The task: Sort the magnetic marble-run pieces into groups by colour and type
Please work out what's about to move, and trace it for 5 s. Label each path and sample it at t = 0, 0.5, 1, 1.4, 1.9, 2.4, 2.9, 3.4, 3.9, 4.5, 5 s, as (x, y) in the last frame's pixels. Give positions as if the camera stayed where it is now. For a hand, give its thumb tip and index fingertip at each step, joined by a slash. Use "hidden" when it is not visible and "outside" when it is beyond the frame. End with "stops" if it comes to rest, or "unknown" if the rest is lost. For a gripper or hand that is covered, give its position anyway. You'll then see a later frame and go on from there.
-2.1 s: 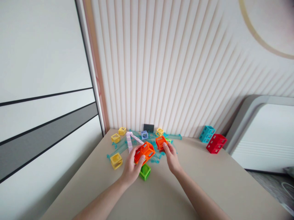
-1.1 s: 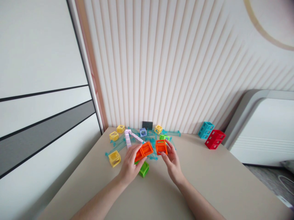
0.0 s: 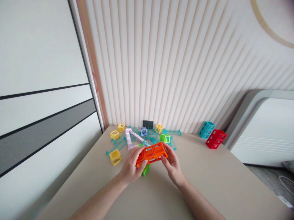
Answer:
orange two-cube magnetic block: (146, 156) (146, 154) (154, 166) (155, 166) (152, 170) (151, 172) (151, 172) (150, 173) (151, 173) (151, 172) (151, 160)
orange magnetic cube: (159, 151) (159, 148) (158, 147) (159, 148) (154, 152) (153, 152) (154, 152) (152, 152) (153, 152) (152, 151) (146, 143)
left hand: (145, 160)/(145, 148) (144, 157)/(145, 146) (152, 167)/(150, 148) (152, 166)/(151, 149) (149, 162)/(151, 151) (148, 161)/(151, 153) (149, 162)/(151, 154) (147, 158)/(152, 152) (148, 159)/(153, 153) (147, 157)/(152, 152) (143, 154)/(143, 145)
right hand: (163, 156)/(162, 144) (162, 156)/(164, 140) (162, 155)/(157, 146) (162, 155)/(158, 146) (159, 162)/(154, 149) (158, 162)/(153, 151) (158, 162)/(153, 154) (156, 161)/(153, 155) (156, 161)/(152, 154) (156, 159)/(153, 152) (151, 164)/(156, 146)

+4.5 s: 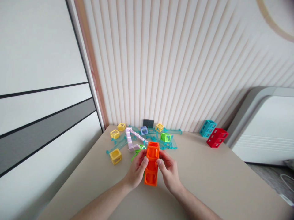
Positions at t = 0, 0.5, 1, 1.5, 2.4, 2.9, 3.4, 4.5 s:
orange two-cube magnetic block: (152, 172) (151, 160) (149, 154) (153, 153) (153, 154) (153, 155) (153, 153) (227, 150)
orange magnetic cube: (153, 151) (146, 143) (142, 140) (146, 139) (147, 141) (147, 142) (150, 143) (231, 142)
left hand: (148, 157)/(153, 152) (144, 153)/(144, 144) (142, 151)/(140, 142) (149, 156)/(142, 142) (149, 156)/(143, 144) (149, 157)/(143, 144) (147, 156)/(146, 145) (155, 168)/(162, 157)
right hand: (157, 159)/(153, 151) (152, 164)/(156, 146) (150, 163)/(153, 148) (152, 160)/(154, 147) (152, 161)/(155, 152) (152, 161)/(155, 150) (152, 159)/(155, 149) (226, 152)/(228, 148)

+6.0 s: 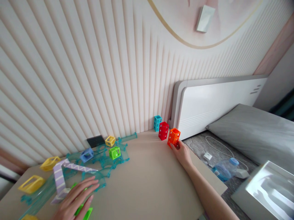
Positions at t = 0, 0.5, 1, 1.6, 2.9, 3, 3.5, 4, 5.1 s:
green magnetic cube: (85, 213) (85, 213) (85, 213) (85, 213) (93, 206) (95, 204) (95, 200) (96, 198) (114, 174)
green magnetic cube: (59, 214) (59, 214) (59, 214) hidden outside outside outside outside (86, 186)
left hand: (90, 198)/(98, 184) (78, 206)/(87, 194) (73, 218)/(84, 202) outside/(86, 209) (63, 199)/(77, 187) (63, 199)/(77, 187) (79, 219)/(80, 192) (71, 205)/(83, 190) (70, 209)/(85, 190)
right hand: (172, 144)/(174, 145) (171, 145)/(173, 144) (155, 151)/(152, 147) (101, 176)/(97, 177) (83, 213)/(79, 215) (86, 210)/(82, 212) (88, 205)/(83, 206) (89, 201)/(87, 203) (110, 169)/(112, 167)

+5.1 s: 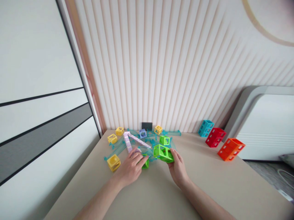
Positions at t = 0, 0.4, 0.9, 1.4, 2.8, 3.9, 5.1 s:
green magnetic cube: (169, 156) (167, 158) (170, 160) (163, 166) (161, 166) (165, 162) (165, 163)
green magnetic cube: (159, 152) (157, 155) (160, 153) (152, 160) (147, 163) (152, 159) (153, 161)
left hand: (140, 164)/(150, 157) (143, 166)/(149, 152) (154, 165)/(155, 150) (154, 169)/(148, 151) (145, 157)/(151, 155) (150, 158)/(153, 158) (154, 166)/(153, 153)
right hand: (171, 149)/(170, 150) (170, 152)/(165, 153) (169, 159)/(168, 157) (162, 170)/(161, 166) (167, 164)/(161, 159) (164, 156)/(161, 159) (164, 157)/(160, 159)

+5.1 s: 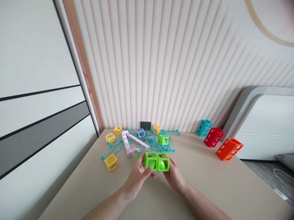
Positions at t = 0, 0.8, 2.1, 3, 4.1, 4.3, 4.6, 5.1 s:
green magnetic cube: (163, 163) (159, 165) (163, 175) (168, 161) (161, 166) stops
green magnetic cube: (151, 161) (148, 165) (152, 175) (160, 153) (157, 156) stops
green magnetic cube: hidden hidden (143, 159) (144, 163) (144, 164) (144, 165) (145, 165) (147, 166)
left hand: (152, 166)/(152, 153) (157, 172)/(150, 159) (159, 186)/(155, 166) (144, 166)/(149, 153) (144, 168)/(149, 156) (145, 169)/(149, 157) (145, 170)/(150, 157) (147, 170)/(152, 158)
right hand: (162, 157)/(158, 159) (159, 170)/(160, 156) (157, 186)/(153, 168) (168, 155)/(165, 151) (165, 154)/(158, 155) (163, 153)/(156, 156) (162, 153)/(156, 155) (163, 151)/(157, 153)

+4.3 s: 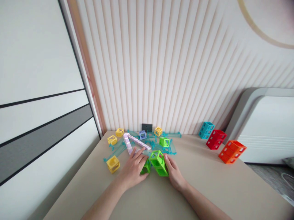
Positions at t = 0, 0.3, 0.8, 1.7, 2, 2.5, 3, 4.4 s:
green magnetic cube: (146, 167) (146, 167) (148, 168) (149, 175) (149, 178) (150, 181) stops
translucent teal curved track: (148, 158) (148, 158) (148, 158) (148, 158) (148, 158) (148, 158) (148, 158) (155, 171)
left hand: (146, 172)/(150, 159) (147, 172)/(151, 159) (148, 172)/(154, 160) (150, 182)/(154, 165) (151, 186)/(154, 168) (153, 191)/(157, 171) (154, 193)/(157, 175) (152, 190)/(151, 178)

